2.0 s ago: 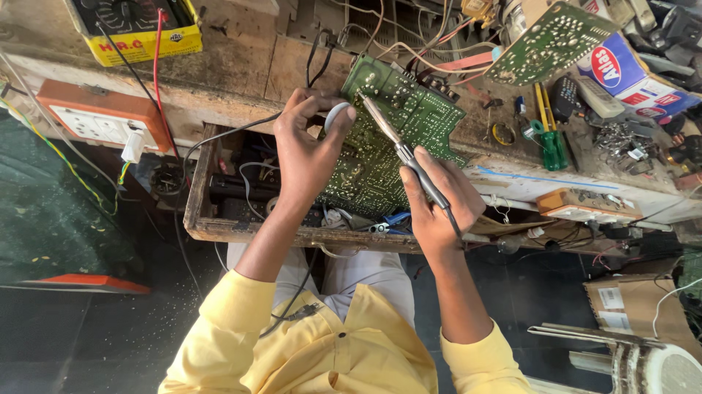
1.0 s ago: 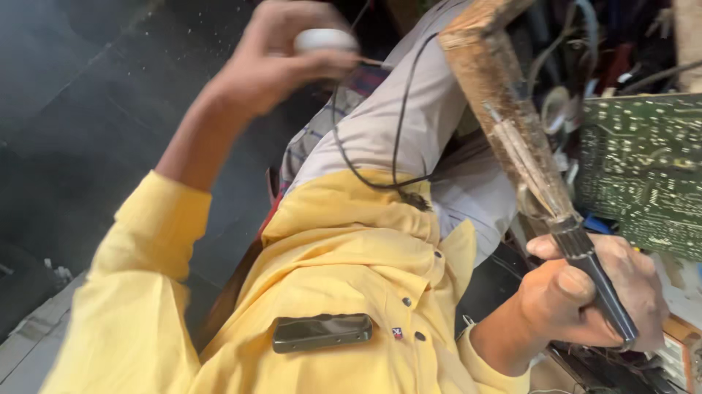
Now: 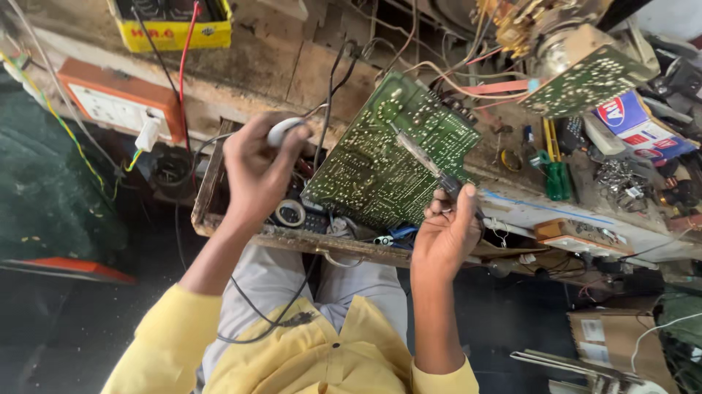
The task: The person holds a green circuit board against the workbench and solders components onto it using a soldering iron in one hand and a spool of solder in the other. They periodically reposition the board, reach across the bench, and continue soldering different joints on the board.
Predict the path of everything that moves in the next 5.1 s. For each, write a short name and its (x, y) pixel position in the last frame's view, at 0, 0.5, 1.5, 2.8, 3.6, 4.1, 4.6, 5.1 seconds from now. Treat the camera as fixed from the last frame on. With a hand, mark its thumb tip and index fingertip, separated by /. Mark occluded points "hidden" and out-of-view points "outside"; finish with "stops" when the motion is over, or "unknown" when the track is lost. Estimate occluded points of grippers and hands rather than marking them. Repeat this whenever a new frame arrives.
soldering iron with black handle: (439, 175) (430, 165) (429, 165) (426, 168) (422, 168) (426, 170) (447, 162) (463, 133)
small white solder spool: (286, 131) (341, 94) (345, 98) (346, 103) (346, 103) (342, 105) (343, 105) (347, 104)
left hand: (303, 129)/(300, 122) (356, 93)/(355, 95) (360, 102)/(364, 101) (366, 110)/(365, 103) (365, 111)/(367, 103) (359, 111)/(361, 106) (361, 112)/(365, 106) (364, 111)/(367, 108)
right hand: (473, 192)/(456, 191) (461, 178)/(444, 177) (460, 180)/(442, 178) (456, 185)/(439, 180) (450, 186)/(433, 183) (456, 186)/(439, 182) (484, 171)/(467, 171) (506, 133)/(493, 134)

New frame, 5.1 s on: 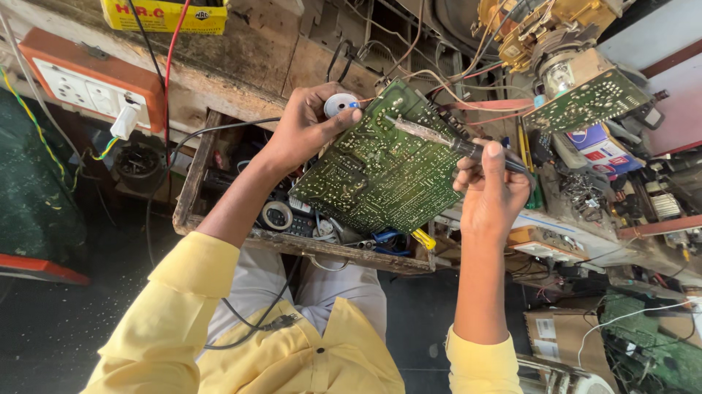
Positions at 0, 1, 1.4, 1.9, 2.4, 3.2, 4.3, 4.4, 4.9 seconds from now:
soldering iron with black handle: (454, 143) (454, 142) (454, 138) (456, 133) (460, 145) (453, 195) (465, 122) stops
small white solder spool: (342, 106) (344, 107) (344, 106) (345, 104) (340, 99) (329, 141) (337, 116) stops
left hand: (360, 115)/(361, 112) (363, 115)/(362, 112) (365, 114)/(360, 113) (364, 113)/(362, 110) (358, 105)/(354, 104) (346, 140)/(335, 137) (356, 118)/(347, 120) stops
right hand: (495, 147)/(481, 146) (496, 145)/(481, 143) (493, 141)/(481, 137) (493, 135)/(483, 132) (498, 149)/(485, 143) (488, 210)/(478, 198) (514, 103)/(509, 110) stops

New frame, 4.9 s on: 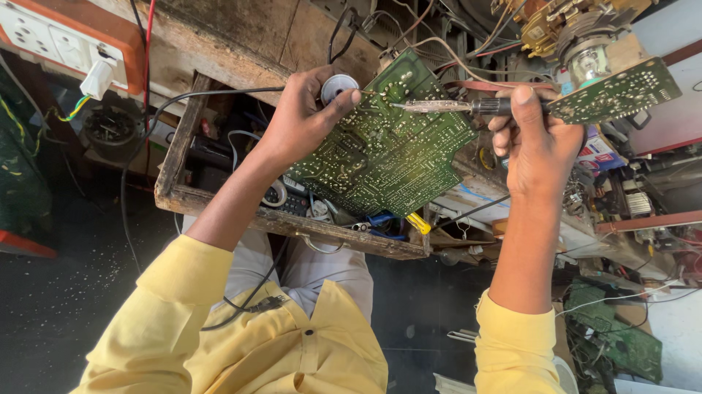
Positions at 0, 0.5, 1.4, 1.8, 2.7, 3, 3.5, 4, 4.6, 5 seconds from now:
soldering iron with black handle: (472, 106) (473, 107) (473, 106) (475, 99) (473, 98) (489, 108) (470, 108) (459, 162) (418, 170) (417, 169)
small white solder spool: (340, 90) (341, 89) (340, 91) (342, 89) (342, 88) (341, 89) (339, 89) (355, 93) stops
left hand: (361, 95)/(353, 96) (361, 95)/(352, 96) (362, 96)/(354, 97) (362, 94)/(357, 92) (363, 92)/(356, 91) (362, 93)/(356, 91) (359, 91)/(352, 94) (373, 93)/(364, 90) stops
right hand: (525, 91)/(517, 96) (527, 91)/(522, 97) (523, 92)/(519, 96) (520, 87)/(525, 86) (518, 84)/(517, 87) (539, 97)/(532, 103) (523, 99)/(508, 102) (474, 186)/(487, 171) (416, 189)/(440, 180) (415, 188)/(438, 179)

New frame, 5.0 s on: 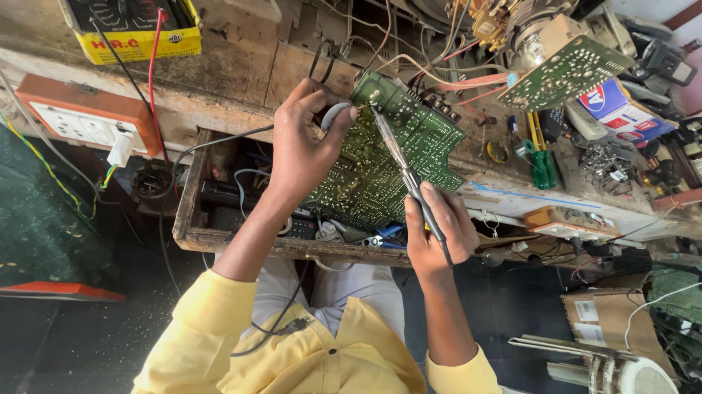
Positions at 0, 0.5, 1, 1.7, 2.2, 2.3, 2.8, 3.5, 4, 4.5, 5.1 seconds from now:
right hand: (411, 195)/(429, 183) (416, 201)/(435, 191) (413, 196)/(431, 185) (398, 198)/(416, 188) (400, 198)/(417, 183) (400, 198)/(417, 182) (400, 196)/(418, 178) (403, 193)/(419, 171) (409, 188)/(424, 164) (409, 187)/(424, 163) (404, 196)/(420, 175)

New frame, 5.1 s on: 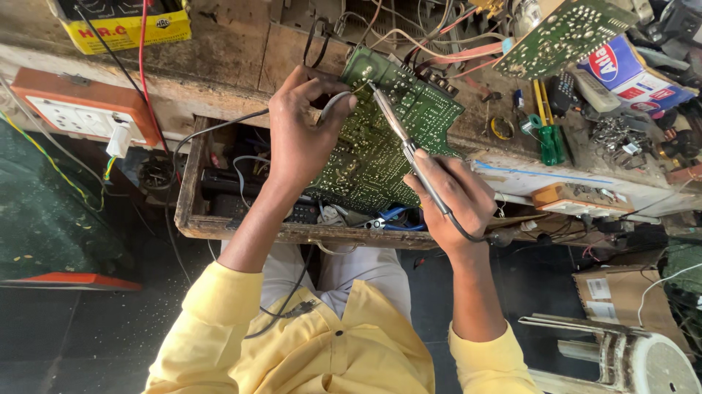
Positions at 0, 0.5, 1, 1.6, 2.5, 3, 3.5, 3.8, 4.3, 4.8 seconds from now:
soldering iron with black handle: (408, 150) (405, 151) (405, 147) (410, 148) (411, 152) (412, 149) (419, 141) (418, 145) stops
right hand: (405, 174)/(420, 150) (401, 178)/(413, 157) (400, 170)/(416, 146) (407, 166)/(423, 145) (408, 173)/(424, 151) (407, 171)/(423, 149) (415, 160)/(432, 139) (416, 165)/(433, 143) stops

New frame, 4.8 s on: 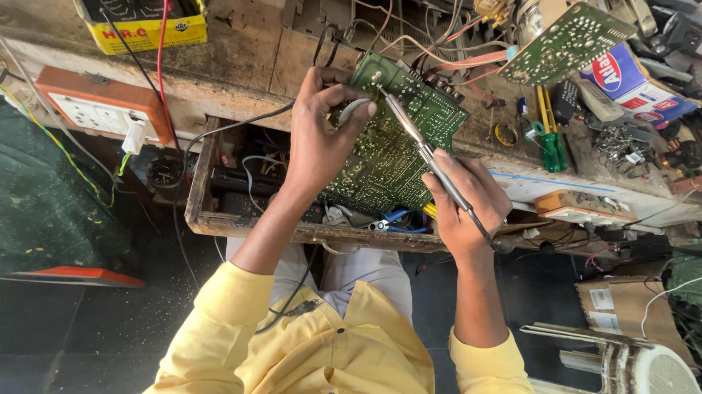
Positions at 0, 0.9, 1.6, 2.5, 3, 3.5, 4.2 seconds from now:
soldering iron with black handle: (427, 152) (355, 236) (360, 259) (475, 236) (558, 228) (568, 186) (547, 166)
small white solder spool: (354, 111) (123, 330) (253, 284) (418, 257) (482, 209) (493, 115) (489, 112)
left hand: (371, 109)/(365, 99) (144, 318)/(135, 308) (268, 277)/(269, 280) (439, 262)/(432, 261) (496, 217)/(491, 217) (489, 121)/(492, 107) (484, 120)/(483, 107)
right hand: (424, 172)/(441, 151) (370, 262)/(385, 229) (366, 285)/(371, 281) (458, 261)/(481, 259) (534, 246)/(564, 240) (568, 203)/(579, 195) (551, 175)/(554, 168)

